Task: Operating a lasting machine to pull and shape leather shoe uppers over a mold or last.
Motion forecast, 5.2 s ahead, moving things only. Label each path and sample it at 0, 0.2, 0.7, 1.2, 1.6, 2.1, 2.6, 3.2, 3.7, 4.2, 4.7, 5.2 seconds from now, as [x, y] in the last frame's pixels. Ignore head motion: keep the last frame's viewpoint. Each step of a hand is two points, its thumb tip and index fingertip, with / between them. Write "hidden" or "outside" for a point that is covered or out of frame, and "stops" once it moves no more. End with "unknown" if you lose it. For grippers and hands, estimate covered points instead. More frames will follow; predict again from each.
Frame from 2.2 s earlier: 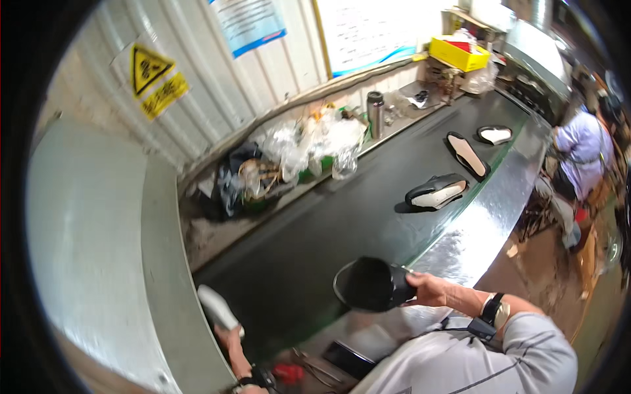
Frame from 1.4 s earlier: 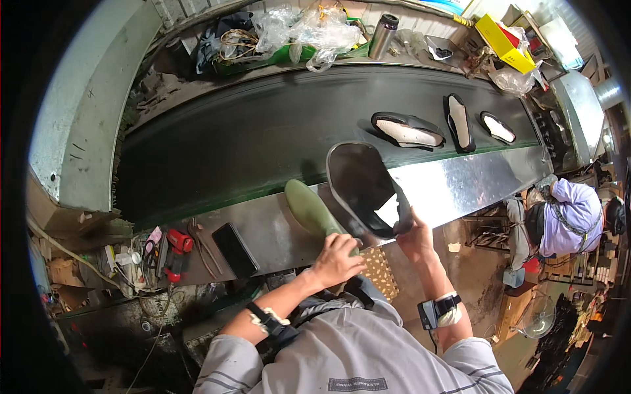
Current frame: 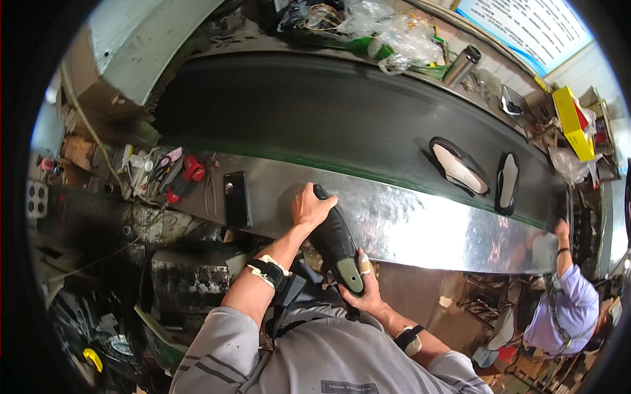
black leather shoe upper: [333, 236] [313, 245] [174, 358] [132, 390] [124, 375] [126, 369] [129, 363] stops
green shoe last: [347, 270] [335, 284] [209, 386] outside [141, 393] [144, 387] [147, 381] stops
left hand: [334, 199]/[314, 191] [311, 200]/[297, 199] [150, 307]/[148, 304] [145, 384]/[144, 376] [137, 367]/[141, 360] [144, 360]/[148, 356] [148, 357]/[152, 355] [145, 361]/[147, 354] [201, 387]/[204, 385] [210, 384]/[213, 383] [216, 387]/[217, 387] [151, 354]/[140, 369]
right hand: [343, 288]/[361, 254] [348, 276]/[361, 239] [202, 312]/[197, 299] [141, 354]/[138, 349] [132, 345]/[130, 337] [132, 341]/[130, 331] [134, 334]/[130, 318] [137, 332]/[138, 321] [188, 279]/[193, 249] [171, 282]/[175, 251] [163, 303]/[164, 296] [165, 331]/[158, 321]

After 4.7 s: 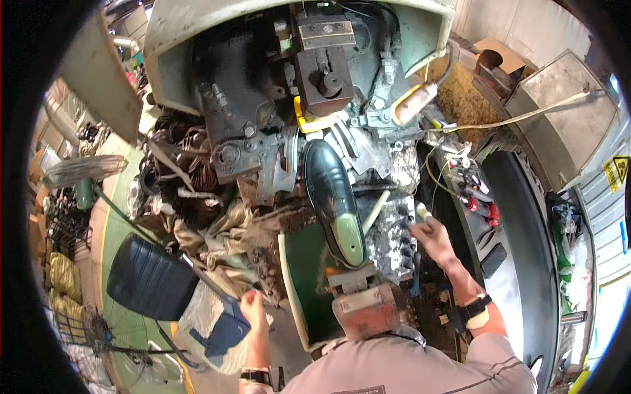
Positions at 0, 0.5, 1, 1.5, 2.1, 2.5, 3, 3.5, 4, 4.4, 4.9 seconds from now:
black leather shoe upper: [330, 192] [330, 192] [330, 192] [330, 192] [330, 192] [330, 192] [330, 192] [326, 207] [335, 222] [408, 301] [511, 306]
green shoe last: [348, 237] [348, 237] [348, 237] [348, 237] [348, 237] [348, 237] [348, 237] [339, 233] [367, 251] [427, 341] [524, 318]
left hand: [258, 293]/[256, 292] [357, 228]/[303, 206] [339, 204]/[315, 197] [335, 200]/[319, 202] [345, 208]/[321, 201] [349, 219]/[323, 200] [352, 227]/[334, 198] [289, 256]/[281, 242] [307, 248]/[284, 226] [418, 288]/[411, 265] [501, 297]/[507, 278]
right hand: [414, 231]/[416, 228] [379, 237]/[380, 224] [382, 230]/[384, 220] [384, 230]/[386, 226] [386, 229]/[388, 224] [388, 228]/[390, 223] [395, 228]/[400, 227] [330, 252]/[361, 194] [357, 278]/[376, 223] [410, 340]/[440, 303] [521, 328]/[517, 319]

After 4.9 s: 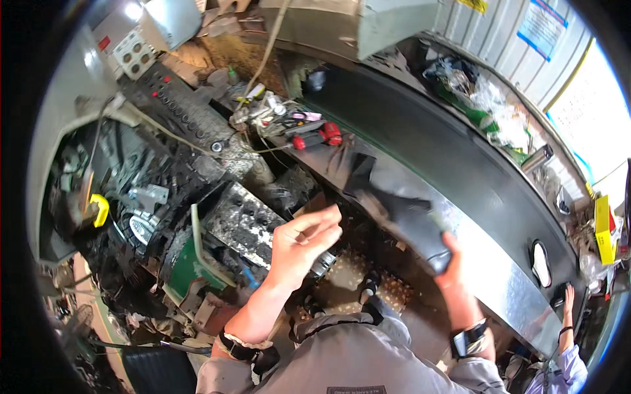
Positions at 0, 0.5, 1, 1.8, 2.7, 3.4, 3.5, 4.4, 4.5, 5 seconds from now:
black leather shoe upper: [404, 219] [510, 229] [521, 240] stops
green shoe last: [435, 222] [506, 232] [519, 240] stops
black leather shoe upper: [315, 79] [315, 79] [315, 79] [364, 130] [399, 139] [464, 199] [466, 200] [423, 208] [419, 227] [420, 235]
green shoe last: hidden hidden hidden hidden [313, 75] [408, 157] [418, 181] [418, 240] [418, 258] [421, 274]
left hand: [331, 234]/[329, 206] [421, 201]/[406, 142] [419, 162]/[410, 128] [355, 85]/[347, 90] [319, 85]/[310, 80] [402, 187]/[416, 178] [417, 217]/[424, 217] [415, 174]/[410, 177] [408, 188]/[403, 195] [421, 205]/[407, 199]
right hand: [444, 234]/[439, 223] [529, 238]/[535, 242] [419, 256]/[430, 237] [411, 148]/[419, 165] [419, 158]/[415, 163] [478, 241]/[473, 234] [481, 242]/[476, 236] [406, 245]/[443, 234] [407, 267]/[437, 250] [408, 285]/[433, 260]

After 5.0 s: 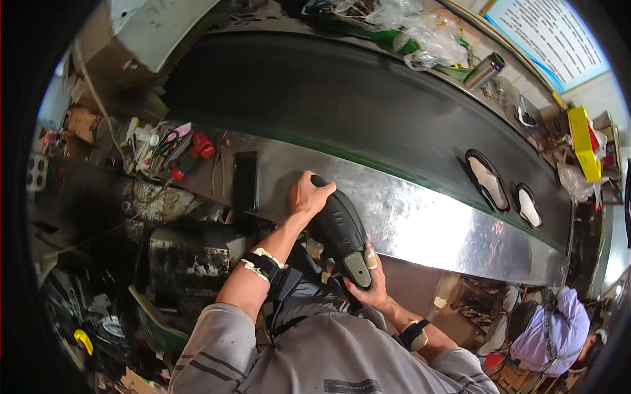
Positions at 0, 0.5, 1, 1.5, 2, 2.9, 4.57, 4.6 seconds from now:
black leather shoe upper: [340, 227] [259, 257] [154, 344] [134, 330] [138, 322] [142, 316] [149, 294] [149, 294]
green shoe last: [357, 268] [308, 302] [192, 366] [159, 348] [165, 343] [170, 342] [192, 307] [192, 307]
left hand: [333, 184]/[315, 179] [205, 222]/[198, 216] [124, 368]/[127, 358] [135, 358]/[137, 352] [138, 344]/[136, 335] [141, 338]/[140, 331] [200, 368]/[197, 370] [193, 365]/[189, 368]
right hand: [348, 282]/[367, 248] [275, 242]/[279, 220] [149, 337]/[150, 338] [131, 335]/[127, 328] [127, 322]/[127, 312] [130, 316]/[128, 309] [178, 240]/[178, 211] [175, 241]/[175, 212]

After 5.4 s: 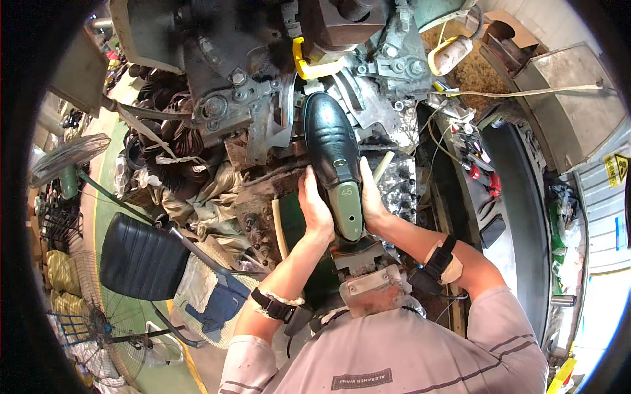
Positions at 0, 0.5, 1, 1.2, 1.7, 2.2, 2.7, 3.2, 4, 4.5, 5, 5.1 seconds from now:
black leather shoe upper: [331, 153] [333, 151] [334, 158] [334, 158] [334, 158] [334, 158] [334, 158] [334, 158] [334, 158] [334, 158] [346, 175] [349, 203]
green shoe last: [347, 209] [348, 208] [353, 203] [353, 203] [353, 203] [353, 203] [353, 203] [353, 203] [353, 203] [353, 203] [377, 187] [389, 232]
left hand: [306, 169]/[325, 161] [303, 165]/[324, 159] [340, 187]/[305, 164] [365, 194]/[312, 165] [358, 197]/[307, 172] [354, 198]/[304, 172] [357, 197]/[308, 171] [364, 190]/[317, 162] [362, 196]/[315, 169] [338, 181]/[311, 166] [318, 169]/[286, 162] [328, 167]/[300, 153]
right hand: [364, 161]/[332, 167] [365, 159]/[334, 165] [380, 212]/[382, 193] [386, 212]/[387, 202] [381, 211]/[381, 202] [383, 208]/[383, 200] [604, 258]/[618, 199] unknown

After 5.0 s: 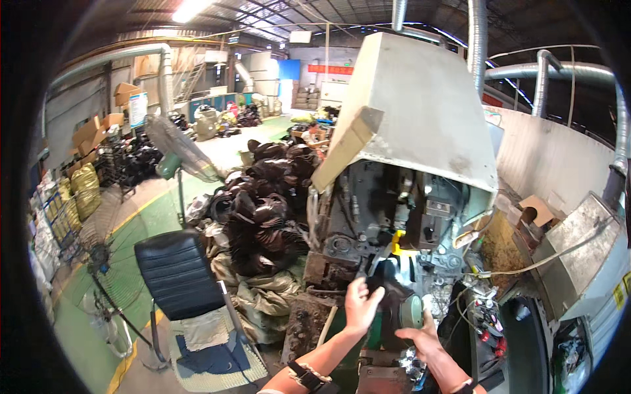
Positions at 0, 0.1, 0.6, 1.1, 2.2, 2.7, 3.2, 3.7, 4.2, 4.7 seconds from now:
black leather shoe upper: [396, 300] [393, 314] [470, 377] hidden hidden hidden hidden hidden hidden hidden
green shoe last: [412, 312] [411, 339] outside hidden hidden hidden hidden hidden hidden hidden
black leather shoe upper: [521, 311] [521, 311] [521, 311] [521, 311] hidden outside outside outside outside outside
left hand: [382, 290]/[364, 281] [389, 290]/[375, 278] [478, 351]/[472, 343] outside [515, 327]/[525, 313] [525, 331]/[521, 332] [503, 327]/[504, 318] [527, 389]/[532, 390] outside unknown
right hand: [396, 334]/[417, 306] [401, 361]/[426, 323] outside unknown

